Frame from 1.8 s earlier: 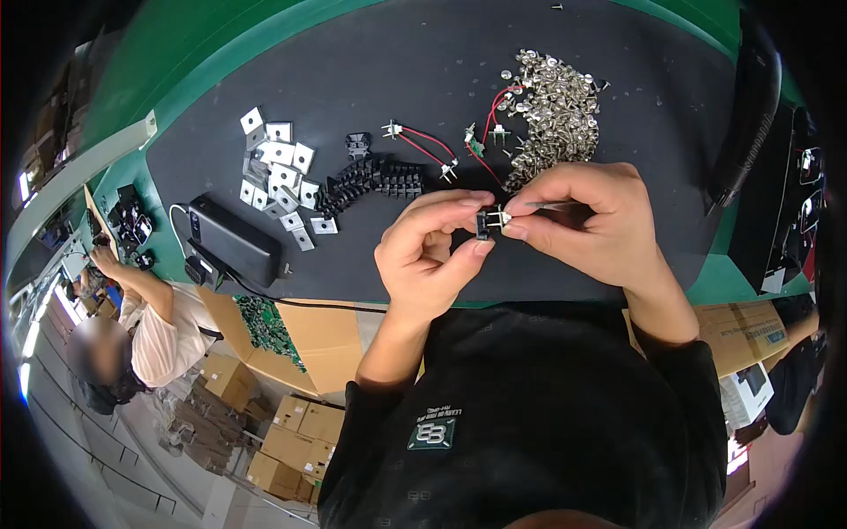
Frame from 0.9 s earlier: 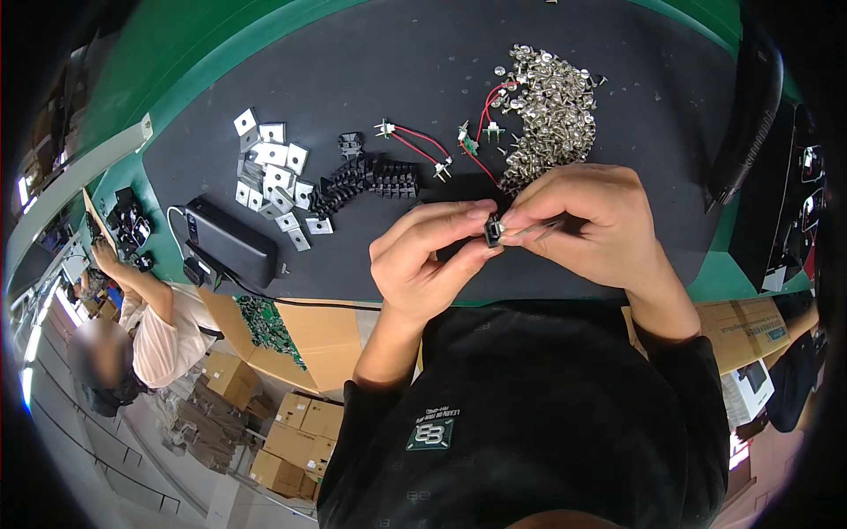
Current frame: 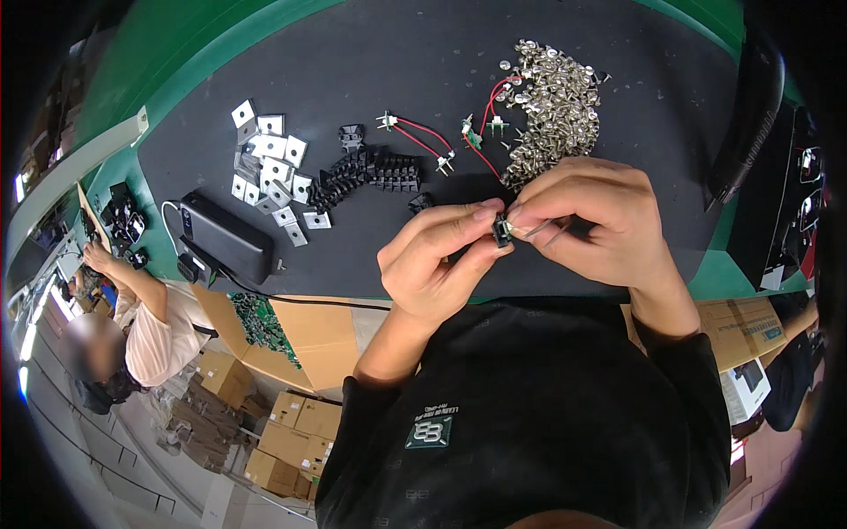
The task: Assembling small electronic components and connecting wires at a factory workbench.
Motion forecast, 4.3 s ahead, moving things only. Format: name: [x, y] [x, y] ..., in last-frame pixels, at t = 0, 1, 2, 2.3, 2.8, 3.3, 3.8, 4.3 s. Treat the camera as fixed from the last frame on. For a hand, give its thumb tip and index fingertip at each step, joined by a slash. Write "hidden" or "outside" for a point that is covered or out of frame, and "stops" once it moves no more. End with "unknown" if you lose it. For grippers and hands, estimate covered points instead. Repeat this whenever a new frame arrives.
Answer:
metal tweezers: [557, 229] [506, 214] [501, 227] [498, 232] [537, 212] [575, 228] [557, 226] [551, 211]
black plastic housing: [500, 231] [470, 220] [478, 231] [475, 236] [493, 220] [503, 219] [498, 216] [505, 206]
small circuit board with red wire: [510, 229] [481, 228] [487, 240] [484, 244] [494, 234] [511, 229] [504, 225] [508, 215]
left hand: [502, 243]/[486, 214] [462, 225]/[458, 202] [469, 231]/[476, 214] [471, 235]/[477, 221] [478, 228]/[482, 206] [494, 238]/[487, 213] [494, 223]/[484, 208] [492, 217]/[486, 197]
right hand: [530, 226]/[525, 214] [525, 223]/[504, 192] [533, 231]/[522, 213] [527, 234]/[519, 220] [528, 222]/[524, 200] [530, 223]/[534, 206] [520, 224]/[533, 207] [519, 219]/[527, 203]

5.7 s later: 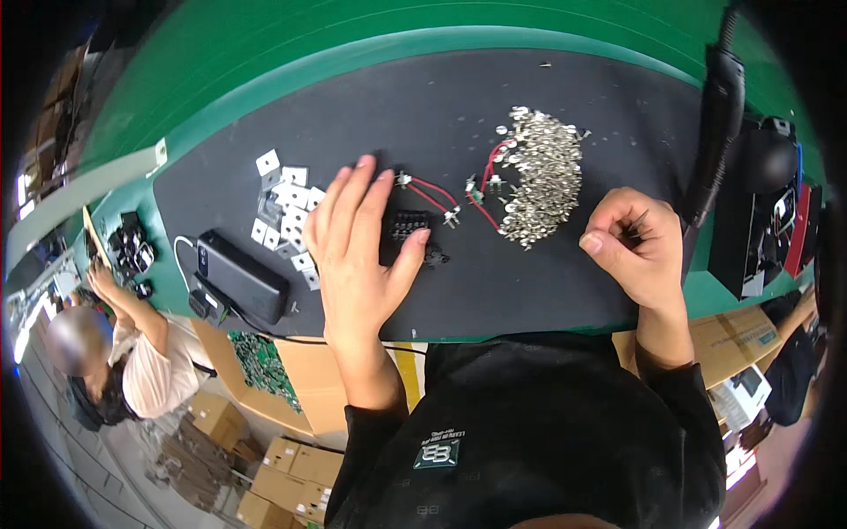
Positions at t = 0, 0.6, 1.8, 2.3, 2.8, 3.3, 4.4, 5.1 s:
metal tweezers: [634, 227] [417, 182] [546, 258] [542, 263] [533, 285] [559, 239] [548, 252] [548, 249]
black plastic housing: [435, 255] [435, 255] [474, 247] [481, 262] [465, 272] [473, 269] [483, 271] [482, 272]
small circuit board with red wire: [404, 180] [404, 180] [496, 247] [497, 260] [495, 262] [497, 269] [492, 265] [490, 266]
left hand: [413, 231]/[385, 176] [397, 259]/[378, 241] [472, 263]/[457, 230] [483, 284]/[464, 242] [468, 300]/[443, 255] [483, 294]/[454, 258] [491, 282]/[461, 266] [487, 283]/[459, 269]
right hand: [579, 240]/[595, 238] [425, 194]/[432, 167] [502, 260]/[495, 227] [503, 271]/[498, 237] [498, 274]/[492, 241] [510, 270]/[514, 258] [507, 265]/[511, 256] [502, 268]/[509, 258]

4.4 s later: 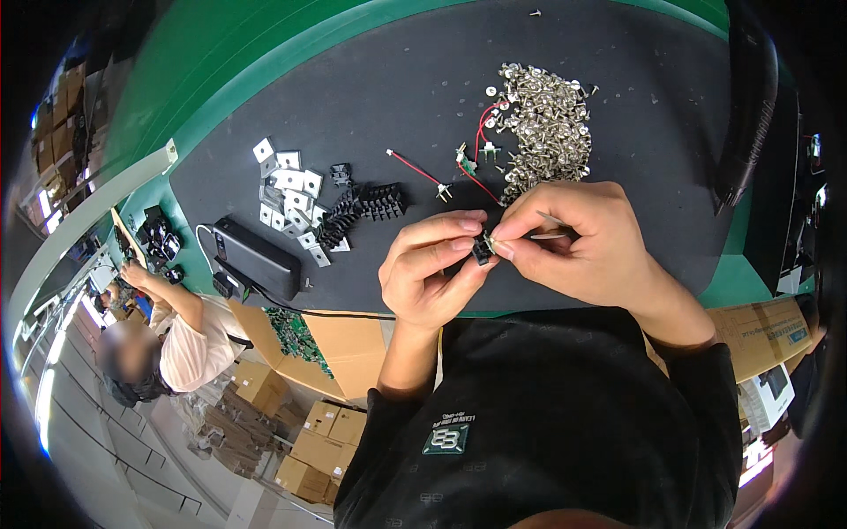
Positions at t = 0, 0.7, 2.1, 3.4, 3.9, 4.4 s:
metal tweezers: [556, 229] [556, 225] [527, 235] [493, 233] [494, 229] [491, 239]
black plastic housing: [482, 249] [481, 250] [444, 227] [456, 236] [465, 232] [469, 243]
small circuit board with red wire: [491, 242] [489, 243] [449, 237] [464, 244] [474, 241] [477, 250]
left hand: [496, 259]/[458, 243] [493, 259]/[457, 246] [436, 239]/[421, 216] [454, 241]/[442, 228] [461, 238]/[453, 222] [467, 242]/[467, 233]
right hand: [509, 242]/[512, 233] [504, 245]/[511, 235] [544, 237]/[501, 196] [515, 244]/[496, 207] [518, 236]/[508, 212] [527, 244]/[520, 229]

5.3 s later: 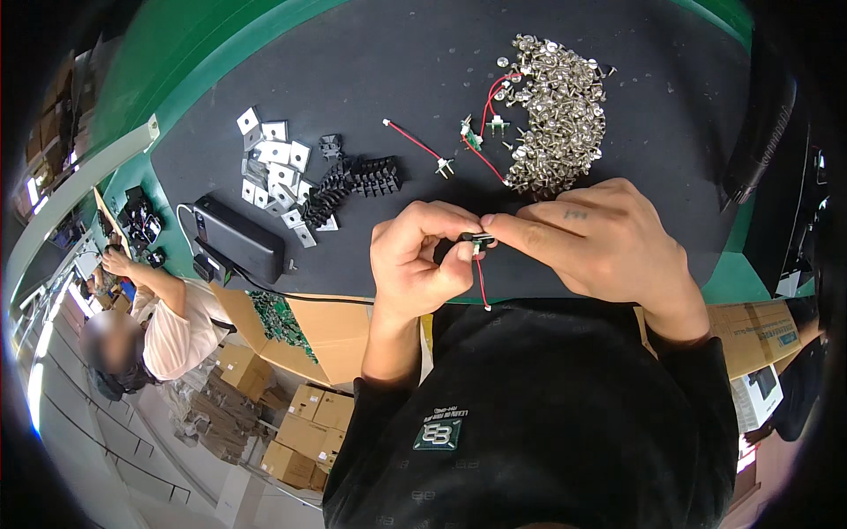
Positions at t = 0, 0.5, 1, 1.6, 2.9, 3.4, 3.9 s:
metal tweezers: [487, 238] [536, 228] [539, 218] [536, 214] hidden [642, 156] [451, 168]
black plastic housing: [474, 241] [474, 242] [494, 229] [498, 220] hidden hidden hidden
small circuit board with red wire: [479, 249] [479, 252] [501, 237] [502, 230] hidden hidden hidden
left hand: [465, 237]/[464, 224] [464, 245]/[462, 225] [485, 239]/[486, 212] [486, 232]/[491, 206] [325, 224]/[323, 191] [409, 201]/[376, 156] [422, 225]/[377, 191]
right hand: [536, 242]/[506, 219] [524, 240]/[524, 214] [523, 231]/[528, 211] [519, 229]/[533, 210] unknown

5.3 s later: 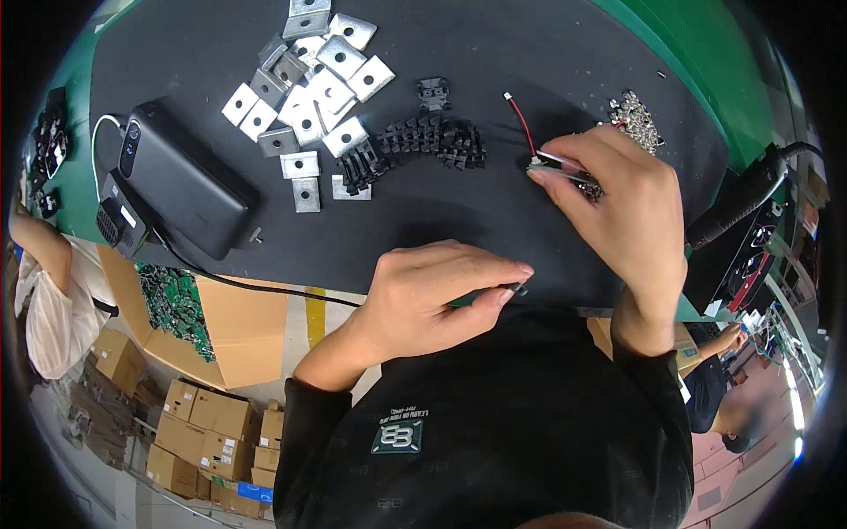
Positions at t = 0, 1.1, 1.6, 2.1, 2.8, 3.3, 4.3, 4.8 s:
metal tweezers: [566, 167] [652, 279] [635, 251] [628, 262] [613, 266] [629, 297] [620, 261] [647, 262]
black plastic housing: [516, 287] [558, 268] [553, 271] [550, 272] [549, 268] [561, 288] [564, 259] [573, 246]
small circuit board with red wire: [536, 161] [590, 263] [584, 263] [568, 271] [555, 267] [568, 288] [566, 256] [579, 245]
left hand: [500, 285]/[517, 262] [566, 298]/[558, 243] [565, 304]/[545, 253] [564, 304]/[539, 257] [558, 294]/[540, 255] [571, 319]/[556, 268] [572, 299]/[571, 231] [584, 275]/[580, 220]
right hand: [561, 176]/[564, 156] [592, 272]/[608, 257] [589, 265]/[599, 250] [571, 281]/[583, 260] [562, 271]/[573, 254] [570, 301]/[584, 274] [572, 258]/[583, 242] [589, 248]/[598, 234]

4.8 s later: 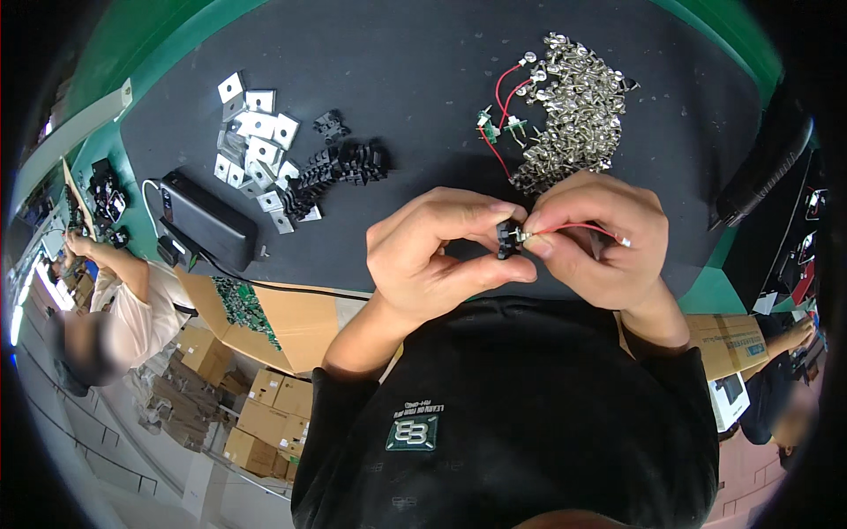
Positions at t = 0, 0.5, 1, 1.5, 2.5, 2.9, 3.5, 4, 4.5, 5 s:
metal tweezers: [616, 250] [654, 249] [600, 258] [589, 260] [581, 248] [570, 246] [565, 244] [571, 243] [562, 251] [558, 268]
black plastic housing: [508, 238] [477, 237] [497, 250] [499, 251] [494, 239] [493, 234] [493, 230] [496, 238] [495, 244] [485, 253]
small circuit board with red wire: [524, 235] [563, 236] [521, 246] [517, 249] [509, 238] [506, 232] [506, 230] [511, 236] [508, 241] [500, 254]
left hand: [534, 270]/[508, 208] [496, 286]/[461, 209] [514, 301]/[476, 215] [519, 298]/[484, 220] [517, 284]/[484, 210] [521, 264]/[487, 202] [522, 278]/[485, 204] [524, 270]/[495, 213] [524, 280]/[495, 220] [515, 285]/[485, 222]
right hand: [535, 238]/[538, 221] [562, 237]/[576, 221] [532, 251]/[540, 234] [530, 254]/[537, 234] [522, 243]/[527, 229] [522, 234]/[525, 222] [522, 233]/[525, 221] [526, 242]/[524, 224] [520, 247]/[523, 234] [515, 257]/[520, 236]

